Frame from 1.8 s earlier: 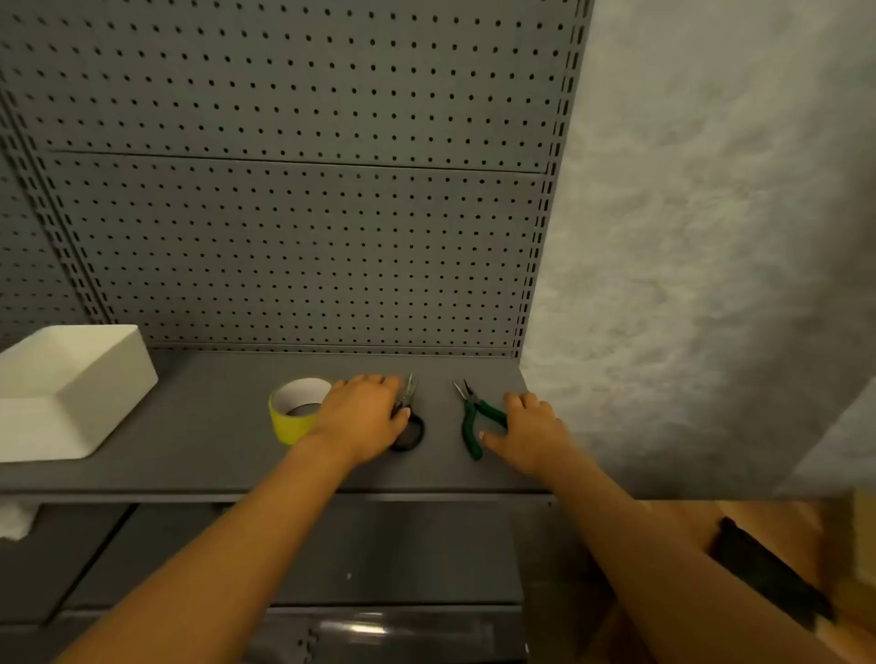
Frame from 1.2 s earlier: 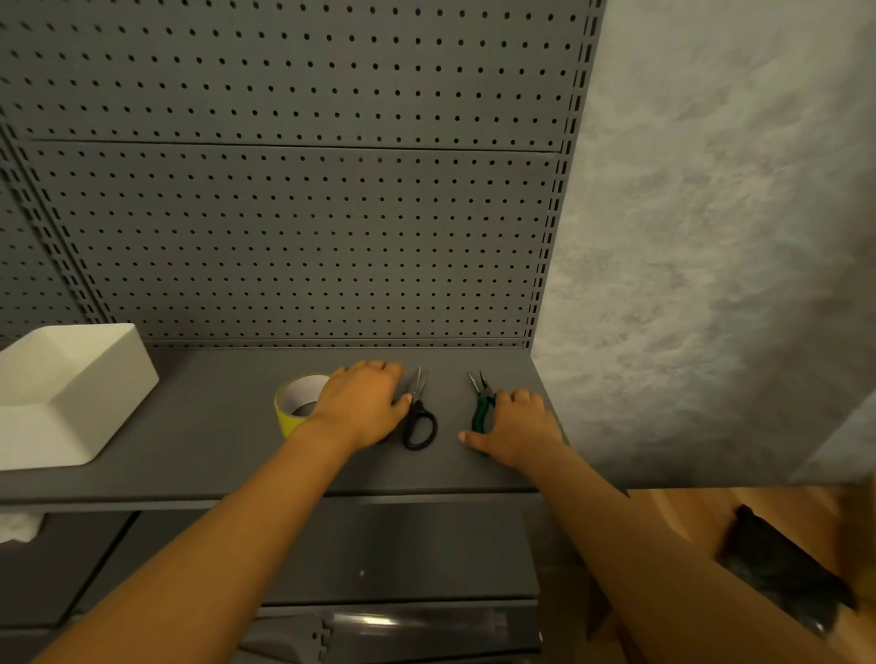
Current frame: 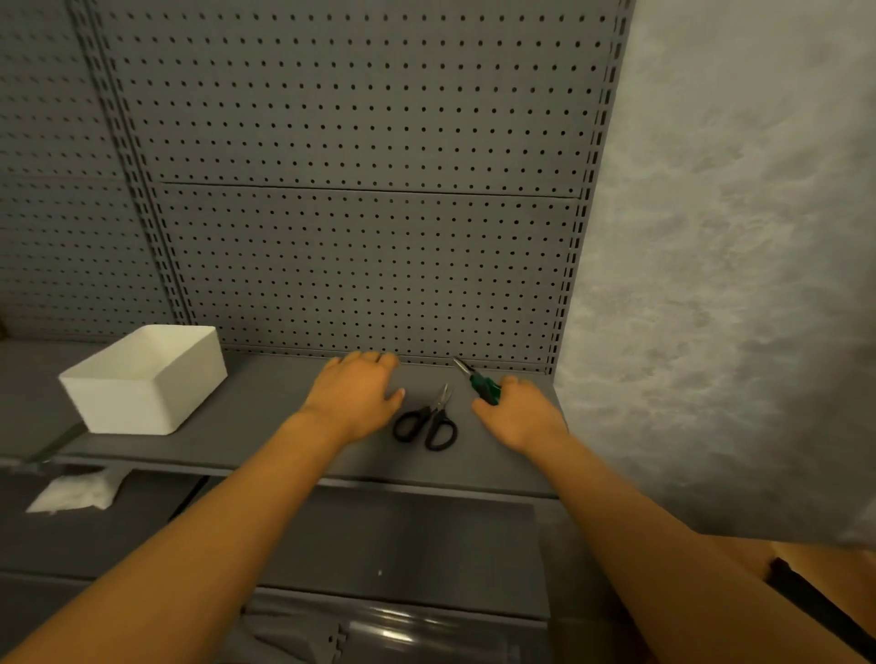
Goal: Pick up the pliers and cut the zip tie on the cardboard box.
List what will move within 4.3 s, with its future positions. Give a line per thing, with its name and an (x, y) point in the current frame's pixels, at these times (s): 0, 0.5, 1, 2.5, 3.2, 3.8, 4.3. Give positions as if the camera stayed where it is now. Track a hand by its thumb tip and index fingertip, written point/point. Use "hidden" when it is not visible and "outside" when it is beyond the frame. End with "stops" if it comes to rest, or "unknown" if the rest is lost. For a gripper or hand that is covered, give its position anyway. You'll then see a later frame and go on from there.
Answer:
green-handled pliers: (483, 386) (314, 359) outside outside outside outside outside
left hand: (405, 382)/(398, 351) (217, 378)/(210, 347) outside outside outside outside outside
right hand: (474, 397)/(499, 394) (304, 378)/(338, 359) outside/(31, 355) outside outside outside outside

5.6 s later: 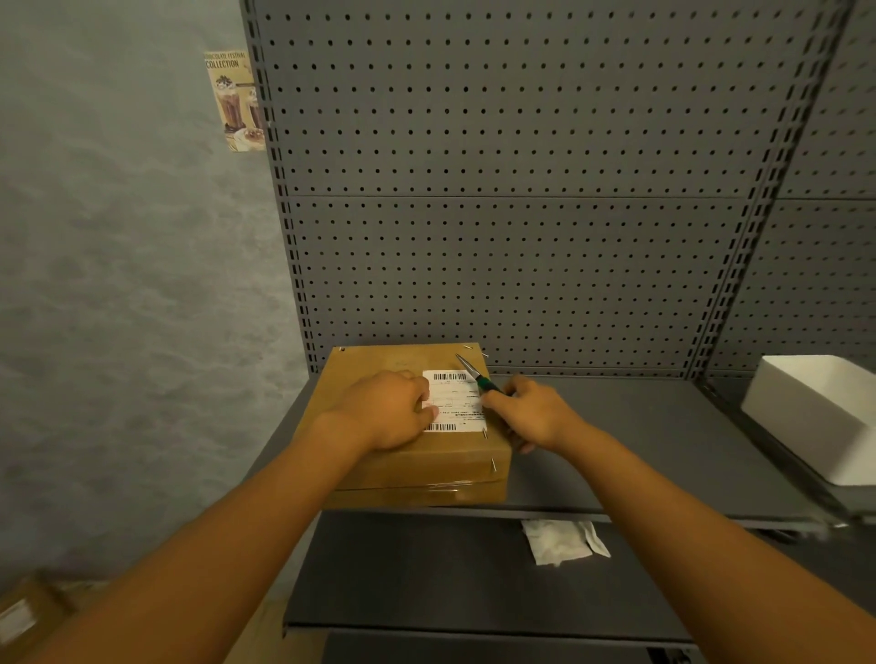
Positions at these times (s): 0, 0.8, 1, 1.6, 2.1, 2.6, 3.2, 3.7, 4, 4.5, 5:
green-handled pliers: (485, 383) (524, 373) (520, 372) (521, 369) (515, 363) (515, 361) (516, 363) stops
cardboard box with shipping label: (411, 426) (405, 432) (405, 433) (399, 436) (400, 436) (399, 435) (398, 435) stops
left hand: (438, 406)/(426, 396) (460, 376)/(452, 354) (462, 376)/(453, 352) (467, 373)/(459, 350) stops
right hand: (481, 393)/(494, 398) (518, 385)/(539, 371) (517, 383)/(537, 365) (518, 382)/(534, 358) (518, 378)/(528, 350) (524, 372)/(525, 347) (525, 374)/(528, 351) (524, 377)/(530, 353) (528, 376)/(531, 353) stops

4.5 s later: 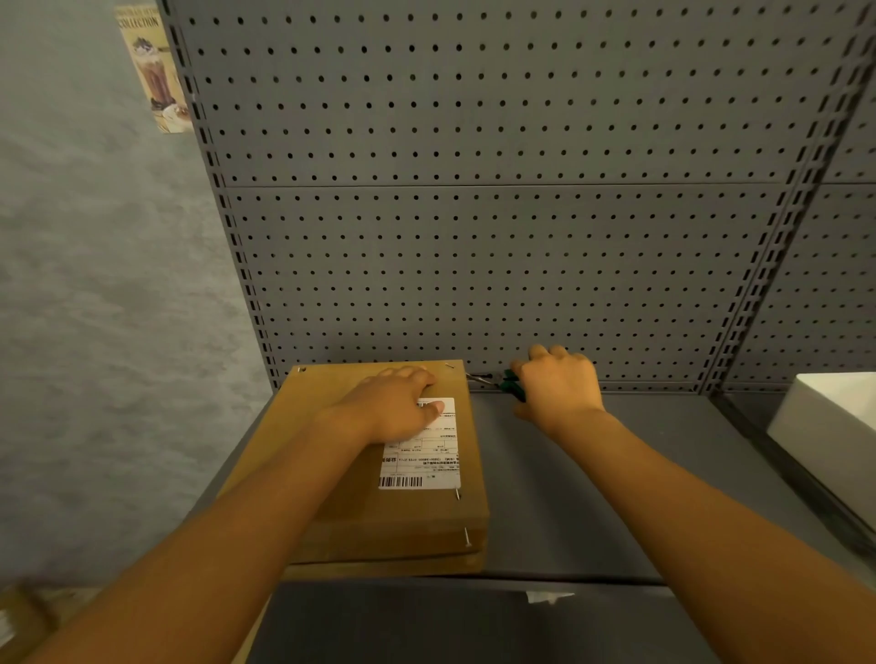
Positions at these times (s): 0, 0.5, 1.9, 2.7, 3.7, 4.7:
green-handled pliers: (508, 385) (512, 384) (520, 370) (702, 366) outside (845, 395)
thin white zip tie piece: hidden hidden (473, 343) (644, 314) hidden hidden
left hand: (444, 402)/(437, 370) (444, 403)/(439, 370) (435, 381)/(430, 373) (606, 358)/(596, 335) outside/(858, 384) (739, 391)/(706, 355)
right hand: (518, 401)/(521, 372) (521, 403)/(526, 373) (524, 386)/(533, 364) (699, 388)/(714, 359) outside (850, 411)/(857, 389)

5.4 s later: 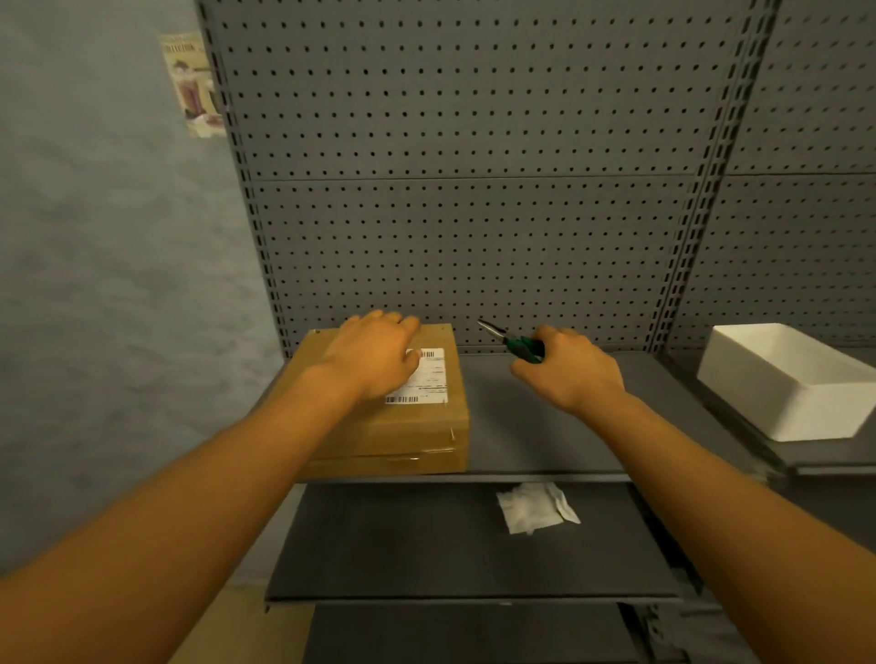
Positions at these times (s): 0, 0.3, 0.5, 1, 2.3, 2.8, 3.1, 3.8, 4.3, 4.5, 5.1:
green-handled pliers: (519, 346) (489, 358) (465, 365) (451, 364) (484, 367) (479, 362) (466, 356) (488, 373) (505, 395) (503, 384) (473, 259)
cardboard box with shipping label: (379, 401) (379, 401) (375, 401) (375, 402) (411, 407) (408, 409) (395, 412) (393, 421) (389, 429) (388, 428) (384, 370)
left hand: (422, 343)/(417, 321) (383, 365)/(380, 354) (359, 374)/(352, 362) (327, 370)/(302, 349) (338, 377)/(320, 358) (345, 386)/(317, 360) (337, 390)/(292, 359) (332, 381)/(300, 358) (341, 358)/(331, 340) (342, 358)/(330, 340) (309, 345)/(301, 323)
right hand: (513, 356)/(532, 340) (484, 369)/(505, 359) (456, 378)/(480, 374) (432, 376)/(463, 372) (472, 377)/(490, 376) (469, 372)/(483, 367) (454, 368)/(465, 364) (475, 373)/(489, 393) (482, 384)/(485, 405) (479, 378)/(487, 394) (456, 271)/(479, 276)

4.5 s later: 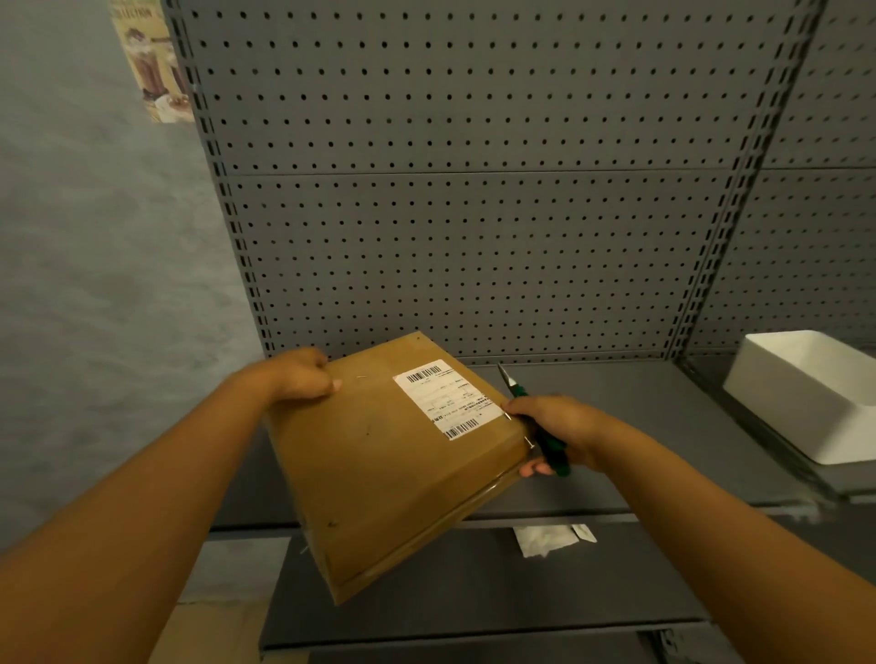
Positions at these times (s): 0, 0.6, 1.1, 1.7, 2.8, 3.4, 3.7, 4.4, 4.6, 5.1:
green-handled pliers: (528, 409) (497, 271) (481, 247) (480, 249) (542, 327) (528, 324) (524, 321) stops
cardboard box with shipping label: (394, 455) (388, 394) (375, 380) (379, 383) (379, 370) stops
thin white zip tie piece: (528, 442) (528, 442) (528, 442) (528, 442) (528, 442) (528, 442) (528, 442) (528, 442) (528, 442) (490, 277)
left hand: (342, 381)/(326, 358) (305, 371)/(293, 344) (292, 366)/(271, 336) (429, 280)/(433, 218) (436, 303)/(434, 245) stops
right hand: (501, 404)/(509, 420) (479, 285)/(503, 289) (460, 268)/(485, 264) (461, 267)/(483, 263) (530, 328)/(531, 344) (518, 324)/(515, 343) (512, 318)/(509, 338) (508, 317)/(504, 349) (508, 315)/(502, 351) (508, 322)/(509, 346)

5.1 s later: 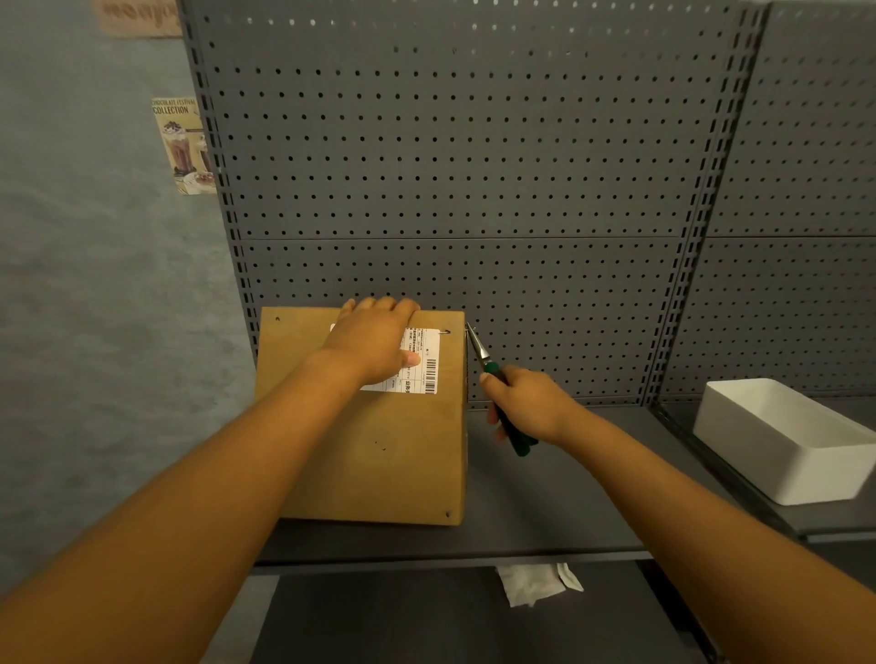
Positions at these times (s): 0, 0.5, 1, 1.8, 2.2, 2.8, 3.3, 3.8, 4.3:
green-handled pliers: (493, 371) (489, 371) (490, 375) (503, 369) (528, 368) (505, 376) (502, 385) (495, 397) (489, 378)
cardboard box with shipping label: (364, 416) (364, 417) (363, 417) (362, 417) (362, 414) (365, 409) (370, 408) (376, 477) (373, 469)
thin white zip tie piece: (467, 330) (468, 329) (468, 331) (476, 329) (496, 328) (473, 338) (473, 351) (466, 364) (456, 348)
left hand: (418, 356)/(417, 304) (418, 357)/(417, 305) (417, 358)/(416, 305) (418, 359)/(415, 308) (418, 356)/(417, 303) (414, 384)/(415, 299) (413, 374)/(413, 302) (413, 405)/(413, 362) (414, 369)/(412, 341)
right hand: (481, 370)/(484, 392) (477, 374)/(481, 400) (477, 375)/(480, 401) (492, 367)/(495, 398) (518, 368)/(521, 394) (494, 376)/(500, 398) (490, 387)/(496, 406) (485, 398)/(492, 418) (480, 381)/(494, 394)

